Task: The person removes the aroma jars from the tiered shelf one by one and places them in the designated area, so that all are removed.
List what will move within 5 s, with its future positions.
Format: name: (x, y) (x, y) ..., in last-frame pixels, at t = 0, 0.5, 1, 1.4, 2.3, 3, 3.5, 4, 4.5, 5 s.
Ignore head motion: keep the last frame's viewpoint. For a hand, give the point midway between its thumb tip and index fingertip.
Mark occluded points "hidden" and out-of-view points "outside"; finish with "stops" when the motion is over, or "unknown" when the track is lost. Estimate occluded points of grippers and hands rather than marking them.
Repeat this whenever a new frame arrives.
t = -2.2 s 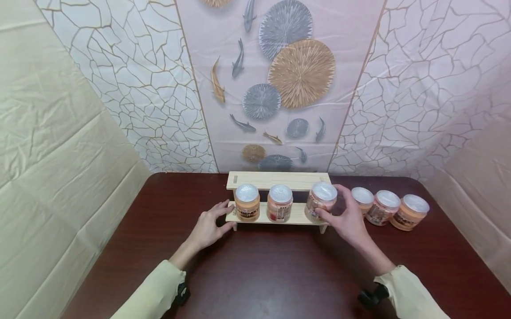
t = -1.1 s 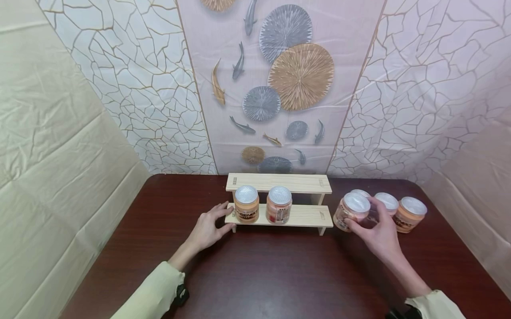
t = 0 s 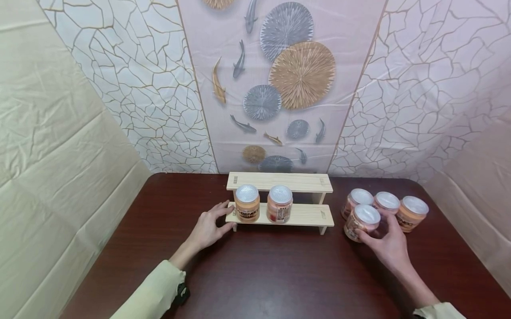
right hand: (370, 221) (370, 224) (370, 222) (370, 212) (311, 207) (293, 204) (288, 203) stops

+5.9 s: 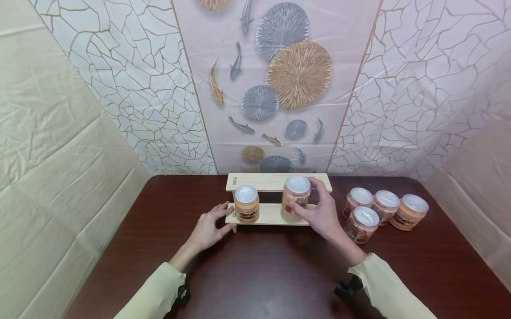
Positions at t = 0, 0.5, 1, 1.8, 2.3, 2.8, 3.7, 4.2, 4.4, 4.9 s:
peach aroma jar with red fruit label: (295, 195) (312, 191) (330, 187) (358, 186) (380, 187) (397, 193) (403, 205) (402, 209) (401, 211) (399, 217)
right hand: (302, 192) (318, 188) (337, 184) (365, 183) (387, 184) (403, 189) (410, 204) (408, 207) (409, 209) (407, 216)

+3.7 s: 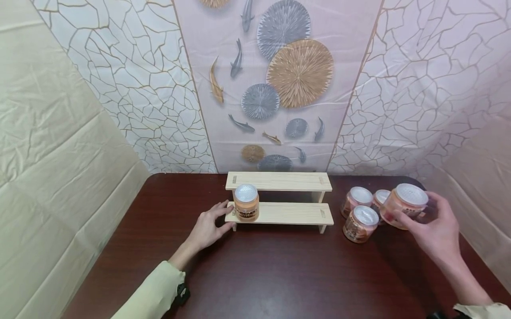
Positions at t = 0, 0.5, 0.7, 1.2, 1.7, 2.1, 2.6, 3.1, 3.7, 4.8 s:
peach aroma jar with red fruit label: (403, 205) (402, 208) (401, 211) (399, 217) (396, 222) (393, 225) (391, 227) stops
right hand: (410, 203) (408, 207) (409, 209) (407, 215) (403, 220) (401, 222) (400, 224) (397, 225) (399, 226) (310, 205)

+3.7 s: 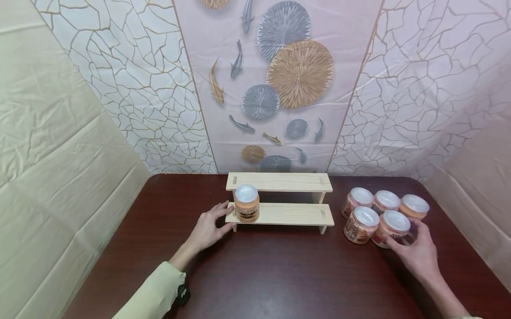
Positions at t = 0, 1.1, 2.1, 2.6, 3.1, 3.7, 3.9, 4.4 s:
right hand: (400, 226) (310, 205) (262, 201) (255, 200) (253, 199) (251, 198) (252, 198) (259, 195)

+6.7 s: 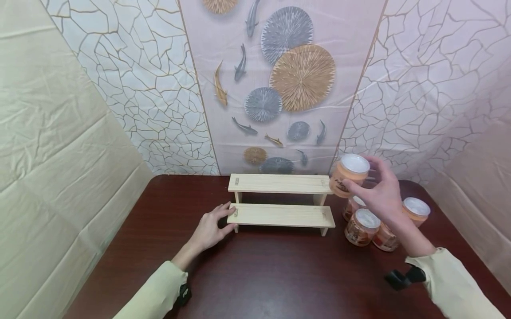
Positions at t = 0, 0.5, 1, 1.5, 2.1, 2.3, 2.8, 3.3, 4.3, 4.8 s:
orange aroma jar with dark label: (349, 175) (380, 177) (406, 183) (422, 191) (435, 200) (437, 205) (441, 214) (440, 221) (435, 231) (431, 235)
right hand: (356, 169) (388, 172) (414, 177) (430, 184) (442, 194) (446, 198) (449, 207) (450, 214) (443, 226) (438, 228)

